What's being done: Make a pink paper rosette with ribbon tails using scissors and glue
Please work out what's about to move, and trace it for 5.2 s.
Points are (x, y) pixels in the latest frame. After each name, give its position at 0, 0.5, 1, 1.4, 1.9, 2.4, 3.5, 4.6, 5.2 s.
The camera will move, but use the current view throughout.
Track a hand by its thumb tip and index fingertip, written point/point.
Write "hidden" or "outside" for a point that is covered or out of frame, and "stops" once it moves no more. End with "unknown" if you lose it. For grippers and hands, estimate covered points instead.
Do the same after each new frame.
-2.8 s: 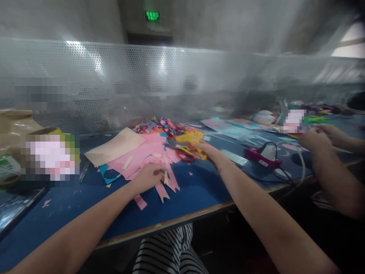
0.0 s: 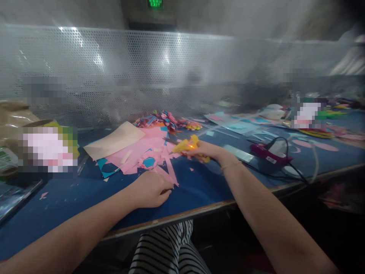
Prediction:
yellow hot glue gun: (188, 146) (188, 159) (187, 157) (186, 151) (186, 149) (196, 135) (204, 140) stops
beige paper ribbon strip: hidden hidden hidden hidden hidden hidden (139, 155) (167, 162) (174, 172)
left hand: (168, 191)/(169, 195) (168, 192)/(168, 195) (169, 191)/(167, 195) (169, 191)/(167, 195) (169, 191)/(165, 195) (169, 191)/(165, 195) (140, 143)/(144, 144) (161, 163)/(162, 160) (168, 187)/(171, 190)
right hand: (187, 154)/(189, 158) (194, 169)/(201, 169) (193, 167)/(199, 167) (188, 162)/(194, 162) (187, 160)/(190, 160) (200, 141)/(200, 140) (147, 148)/(146, 162) (164, 152)/(167, 151) (173, 164)/(171, 160)

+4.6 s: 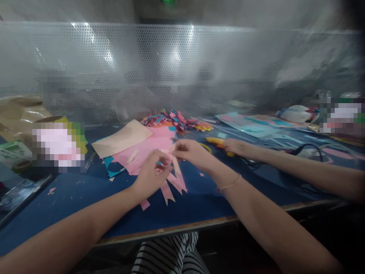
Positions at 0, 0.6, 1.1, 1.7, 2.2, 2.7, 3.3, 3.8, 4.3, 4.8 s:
beige paper ribbon strip: (176, 165) (182, 176) stops
left hand: (169, 166)/(170, 163) (175, 193)/(178, 196) stops
right hand: (172, 155)/(175, 154) (181, 168)/(180, 164) (183, 172)/(180, 169) (183, 171)/(179, 170) (182, 172)/(179, 171) (179, 166)/(178, 166) (179, 162)/(174, 162) (181, 162)/(178, 160) (181, 164)/(177, 165) (182, 164)/(177, 166)

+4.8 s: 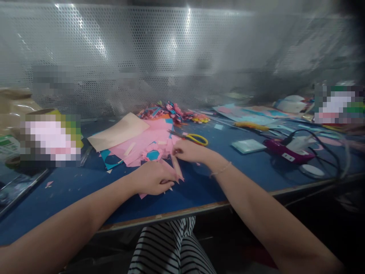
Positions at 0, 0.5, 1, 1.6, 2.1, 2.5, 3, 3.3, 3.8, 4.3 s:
beige paper ribbon strip: (177, 168) (177, 169) (177, 171) (177, 172) (177, 172) (177, 170) (177, 170) (176, 169) (177, 169) (170, 173)
left hand: (171, 184)/(175, 186) (171, 183)/(176, 185) (170, 183)/(178, 185) (170, 183)/(180, 183) (170, 184)/(178, 184) (170, 183)/(181, 184) (169, 184)/(177, 185) (170, 183)/(175, 185) (171, 184)/(177, 187) (158, 146)/(157, 144)
right hand: (178, 155)/(174, 157) (180, 160)/(175, 163) (182, 164)/(177, 170) (183, 169)/(176, 175) (182, 171)/(177, 177) (182, 170)/(176, 176) (186, 171)/(181, 179) (178, 155)/(173, 156) (174, 151)/(178, 154) (164, 126)/(166, 127)

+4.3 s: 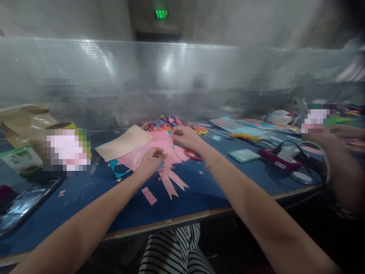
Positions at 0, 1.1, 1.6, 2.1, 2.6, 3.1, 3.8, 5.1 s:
red and yellow scissors: (193, 154) (193, 154) (193, 154) (193, 154) (192, 149) (178, 151) (178, 156) (182, 147)
beige paper ribbon strip: hidden (164, 156) (159, 162) (153, 162) (152, 161) (151, 162) stops
left hand: (166, 155)/(165, 154) (167, 159)/(164, 163) (161, 150)/(159, 152) (155, 146)/(153, 148) (153, 146)/(153, 150) unknown
right hand: (171, 138)/(173, 138) (164, 151)/(168, 152) (160, 155)/(166, 158) (197, 147)/(199, 146) (189, 148)/(193, 149) (172, 154)/(175, 151) (170, 158)/(173, 158) (175, 147)/(180, 148)

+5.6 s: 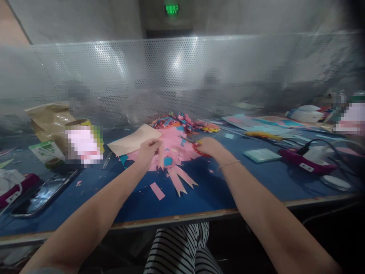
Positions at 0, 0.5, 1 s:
red and yellow scissors: (197, 146) (202, 152) (202, 152)
right hand: (196, 147)/(201, 147) (179, 150)/(181, 153) (172, 159)/(173, 159)

